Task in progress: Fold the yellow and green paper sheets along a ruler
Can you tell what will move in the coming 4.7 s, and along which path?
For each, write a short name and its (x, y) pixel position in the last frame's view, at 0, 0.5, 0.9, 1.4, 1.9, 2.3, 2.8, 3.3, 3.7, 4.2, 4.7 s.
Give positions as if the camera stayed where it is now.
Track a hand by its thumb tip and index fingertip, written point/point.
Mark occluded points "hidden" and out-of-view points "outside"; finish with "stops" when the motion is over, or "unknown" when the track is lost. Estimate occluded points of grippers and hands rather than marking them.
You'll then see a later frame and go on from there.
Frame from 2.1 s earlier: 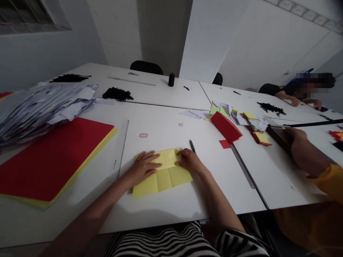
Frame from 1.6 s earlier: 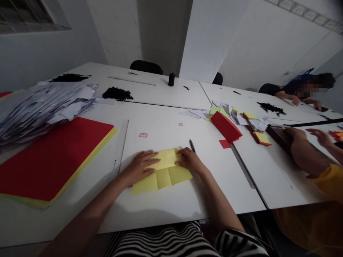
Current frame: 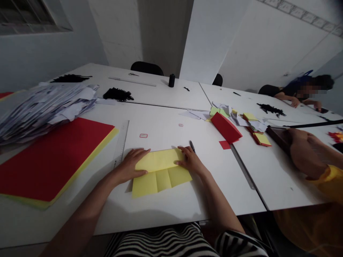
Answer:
creased yellow paper sheet: (161, 172) (161, 172) (161, 172) (162, 171) (161, 171) (160, 169) (157, 170) (157, 171) (158, 175) (155, 179) (188, 128)
left hand: (144, 169)/(150, 151) (145, 168)/(149, 150) (144, 167)/(148, 149) (144, 167)/(148, 150) (145, 166)/(150, 152) (145, 163)/(149, 150) (140, 152)/(140, 144) unknown
right hand: (177, 163)/(178, 147) (176, 161)/(179, 146) (177, 161)/(179, 146) (177, 161)/(179, 145) (177, 161)/(179, 145) (177, 160)/(179, 145) (179, 160)/(181, 143) (182, 157)/(178, 149) (185, 152)/(183, 143) (185, 150)/(182, 149) (217, 138)/(216, 144)

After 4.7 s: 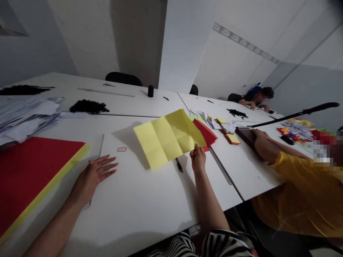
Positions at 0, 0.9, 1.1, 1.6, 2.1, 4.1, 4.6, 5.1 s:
creased yellow paper sheet: (169, 138) (194, 140) stops
left hand: (94, 158)/(110, 156) (101, 164)/(103, 161) (85, 168)/(83, 162) (39, 197)/(22, 190) (28, 195)/(29, 188) (43, 196)/(53, 188) (38, 198)/(47, 184) (40, 187)/(44, 188)
right hand: (196, 144)/(197, 151) (206, 151)/(213, 146) (205, 152)/(212, 147) (179, 158)/(179, 151) (178, 159)/(177, 154) stops

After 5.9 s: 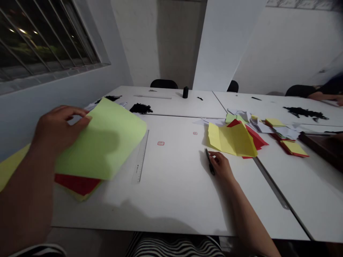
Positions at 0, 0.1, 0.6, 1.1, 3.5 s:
light green paper sheet: (105, 141) (115, 130) (173, 167) (178, 176) (176, 183)
left hand: (92, 116)/(88, 116) (105, 119)/(103, 116) (176, 188)/(177, 191) (175, 172)/(176, 159) (153, 153)/(154, 148)

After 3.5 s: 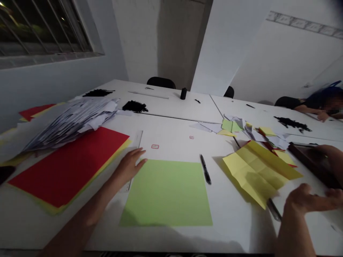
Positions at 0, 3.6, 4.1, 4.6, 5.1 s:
clear plastic ruler: (135, 151) hidden hidden (122, 152) (142, 172)

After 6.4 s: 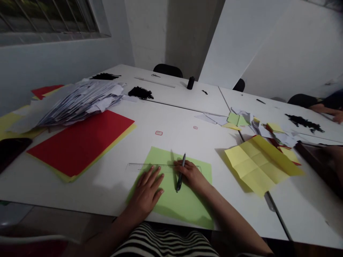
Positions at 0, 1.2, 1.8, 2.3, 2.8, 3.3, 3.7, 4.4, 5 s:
clear plastic ruler: (163, 167) (171, 161) (172, 157) stops
black pen: (181, 173) (195, 169) (191, 165) stops
left hand: (161, 190)/(165, 176) (165, 174)/(163, 159) (165, 172)/(159, 155) (165, 171)/(159, 154) (165, 171)/(159, 154) (165, 171)/(158, 154) (165, 171)/(159, 154) (165, 171)/(160, 154) (164, 170)/(162, 156)
right hand: (179, 172)/(174, 170) (194, 168)/(187, 164) (189, 165)/(184, 160) stops

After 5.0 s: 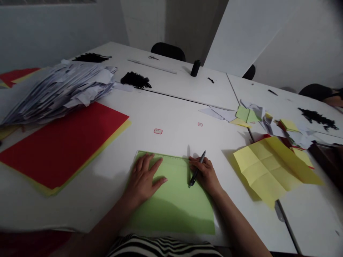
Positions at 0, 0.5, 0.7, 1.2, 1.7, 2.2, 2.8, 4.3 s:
black pen: (197, 169) (197, 169) (197, 170) (197, 170) (197, 169) (197, 170) (195, 152) (175, 149)
right hand: (193, 167)/(189, 163) (193, 167)/(189, 163) (193, 167)/(189, 163) (193, 168)/(188, 163) (193, 168)/(189, 163) (193, 167)/(189, 163) (186, 152)/(180, 149) (161, 150)/(167, 153)

